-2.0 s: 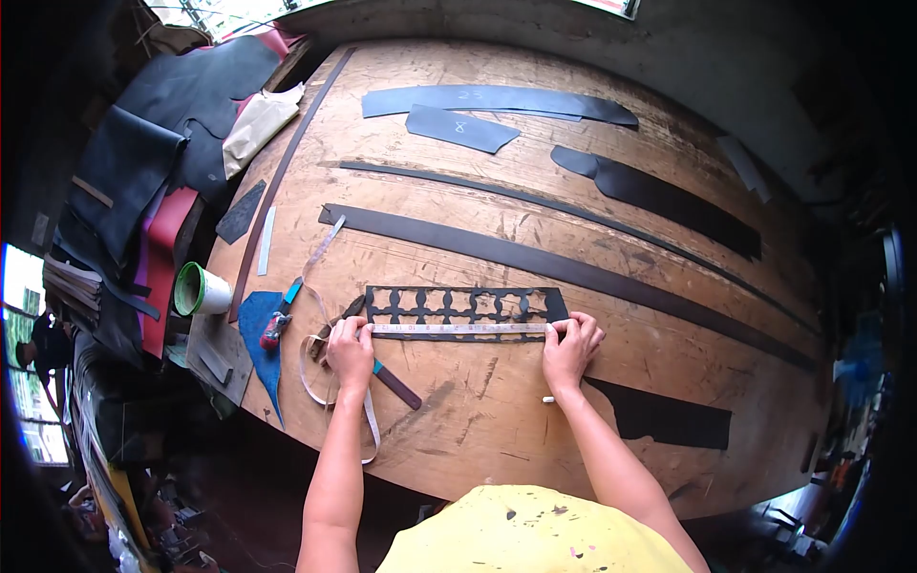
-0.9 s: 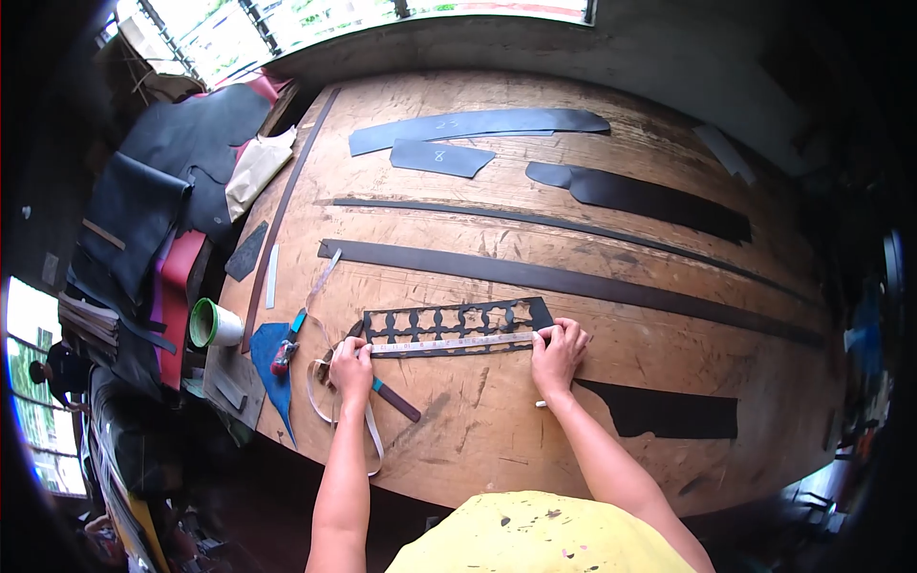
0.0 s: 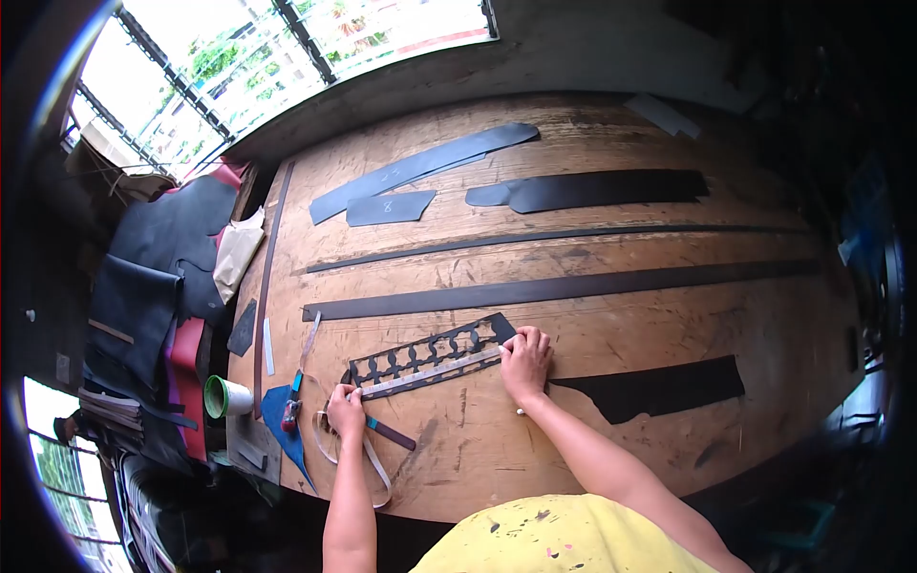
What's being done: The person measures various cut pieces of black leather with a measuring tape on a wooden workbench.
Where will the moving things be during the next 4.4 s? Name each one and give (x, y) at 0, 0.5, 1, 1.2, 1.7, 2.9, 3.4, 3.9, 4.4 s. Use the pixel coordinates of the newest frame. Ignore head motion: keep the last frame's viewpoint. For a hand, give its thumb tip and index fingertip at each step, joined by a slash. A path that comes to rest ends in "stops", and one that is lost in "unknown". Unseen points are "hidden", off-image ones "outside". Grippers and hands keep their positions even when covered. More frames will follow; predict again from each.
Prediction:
white measuring tape: (410, 380) (408, 383) (531, 417) (572, 433) (521, 438) (479, 405) (497, 399) (544, 400) (629, 423)
left hand: (357, 390)/(353, 393) (357, 390)/(352, 392) (467, 422)/(463, 420) (519, 433)/(513, 430) (472, 440)/(466, 438) (428, 406)/(416, 376) (456, 394)/(454, 366) (493, 396)/(492, 383) (603, 430)/(598, 428)
right hand: (502, 350)/(509, 347) (502, 347)/(510, 340) (641, 392)/(649, 395) (680, 414)/(687, 418) (643, 407)/(652, 410) (603, 394)/(611, 398) (636, 389)/(643, 396) (670, 397)/(676, 403) (731, 392)/(733, 393)

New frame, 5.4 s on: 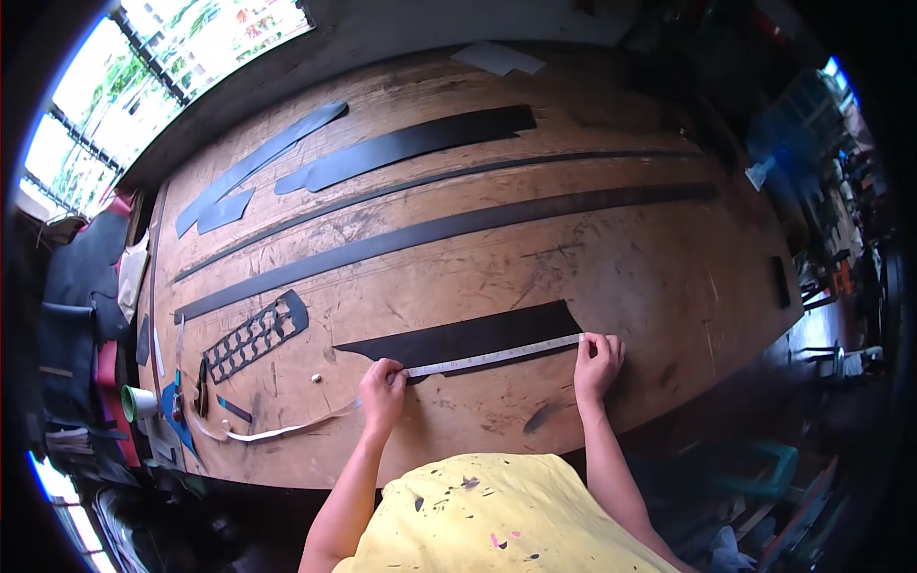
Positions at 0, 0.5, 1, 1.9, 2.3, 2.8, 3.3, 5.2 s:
left hand: (403, 371)/(397, 369) (403, 376)/(397, 373) (405, 375)/(397, 372) (404, 375)/(397, 372) (405, 376)/(398, 373) (404, 375)/(397, 372) (405, 376)/(398, 373) (405, 377)/(386, 339)

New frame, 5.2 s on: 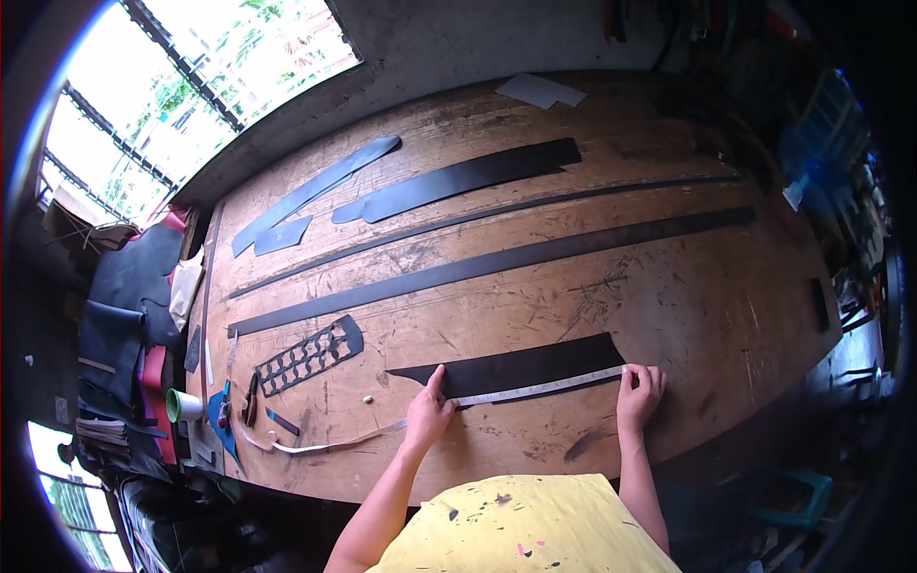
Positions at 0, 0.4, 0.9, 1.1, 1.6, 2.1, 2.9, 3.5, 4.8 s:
white measuring tape: (476, 400) (475, 399) (451, 401) (449, 400) (444, 412) (451, 410) (420, 405) (326, 446) (400, 418)
small white chalk: (368, 400) (368, 400) (368, 400) (412, 388) (471, 375) (530, 360) (558, 452) hidden hidden
black leather piece with pointed tip: (519, 368) (519, 368) (519, 368) (519, 368) (519, 368) (519, 368) (519, 368) (531, 364) (257, 255)
left hand: (454, 403)/(438, 365) (454, 403)/(438, 367) (369, 402)/(366, 401) (408, 396)/(407, 395) (514, 373)/(517, 366) (521, 373)/(523, 367) (542, 454)/(550, 449) (350, 433)/(347, 432) unknown
right hand: (629, 369)/(631, 371) (628, 369)/(631, 371) (630, 377)/(634, 380) (628, 404)/(631, 407) (618, 398)/(622, 397) (618, 397)/(621, 396) (575, 422)/(580, 419) (612, 357)/(622, 349) unknown

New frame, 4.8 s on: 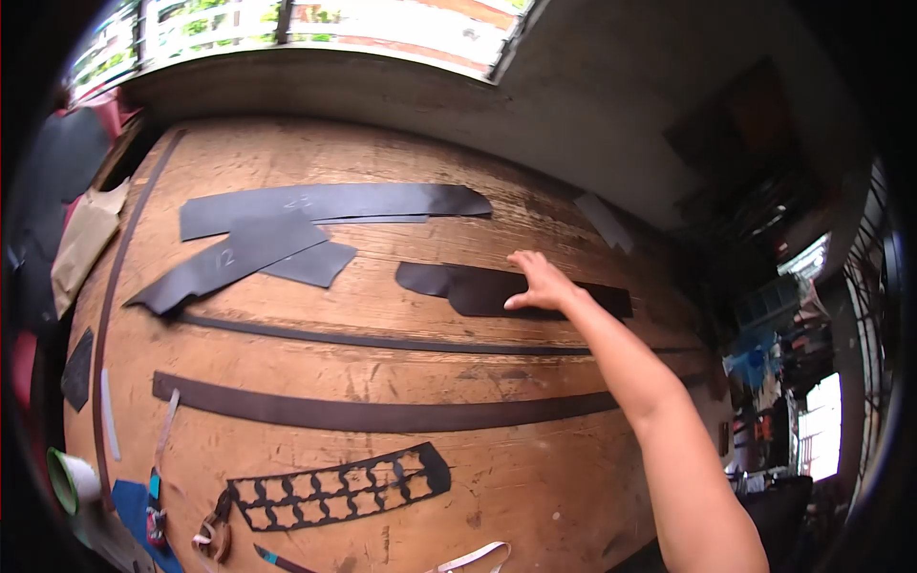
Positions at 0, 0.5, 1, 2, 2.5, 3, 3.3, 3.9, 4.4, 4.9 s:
white measuring tape: (470, 557) (470, 557) (470, 557) (510, 571) (563, 544) (530, 550) (528, 546) (523, 547) (503, 550) (467, 536)
wide black leather strip: (533, 294) (545, 328) (558, 367) (591, 510) stops

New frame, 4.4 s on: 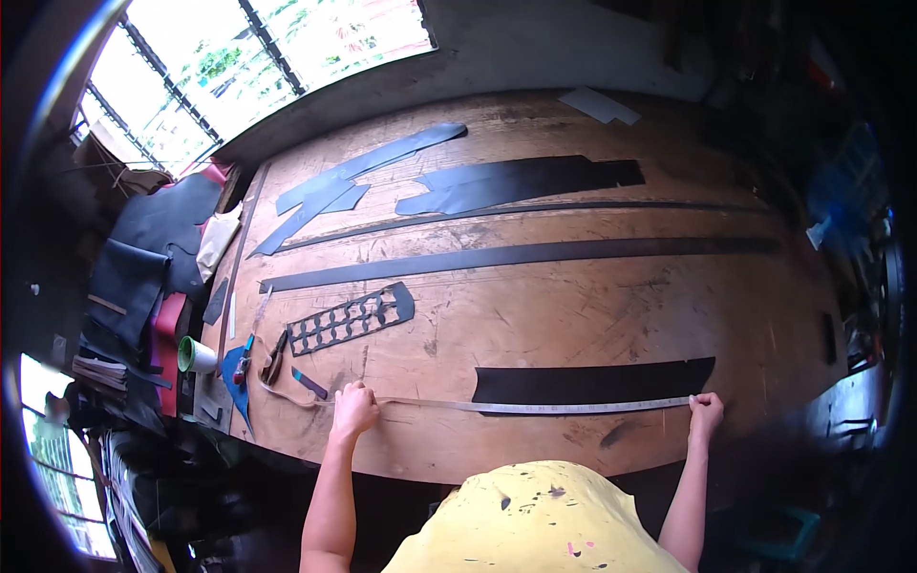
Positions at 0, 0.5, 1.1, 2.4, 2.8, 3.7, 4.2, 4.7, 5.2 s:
white measuring tape: (480, 407) (473, 407) (476, 409) (488, 410) (497, 407) stops
small white chalk: hidden (302, 349) (323, 340) (393, 323) hidden hidden hidden hidden hidden
left hand: (371, 406)/(373, 409) (304, 348)/(299, 350) (321, 340)/(317, 342) (390, 329)/(388, 328) (466, 403)/(467, 397) (450, 380)/(446, 379) (445, 374)/(440, 373) stops

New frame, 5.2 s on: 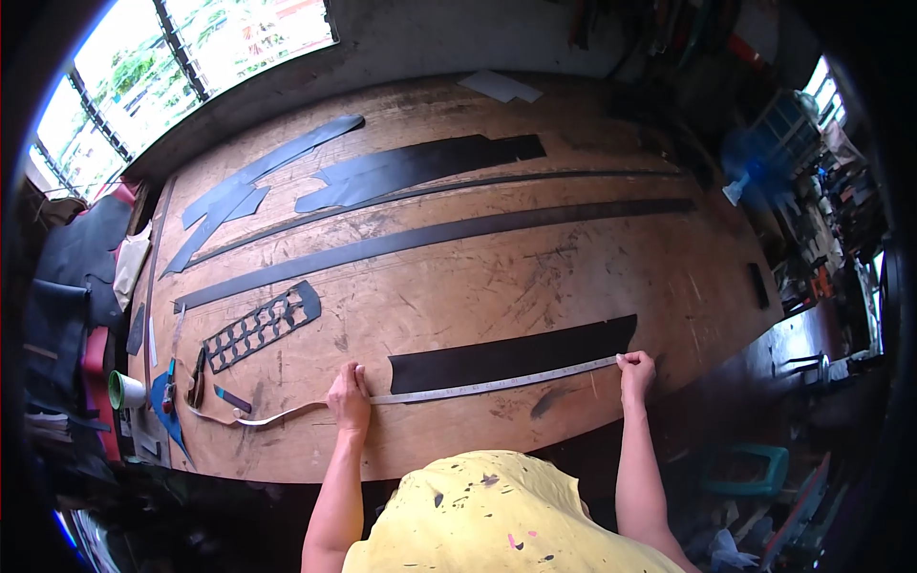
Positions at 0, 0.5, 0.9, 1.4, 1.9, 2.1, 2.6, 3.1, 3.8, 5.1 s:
left hand: (359, 367)/(354, 367) (358, 367)/(355, 368) (357, 367)/(354, 368) (360, 369)/(357, 369) (353, 365)/(349, 365) (350, 365)/(348, 364) (336, 364)/(337, 358) (293, 369)/(293, 359) (294, 366)/(294, 360) (372, 393)/(370, 390)

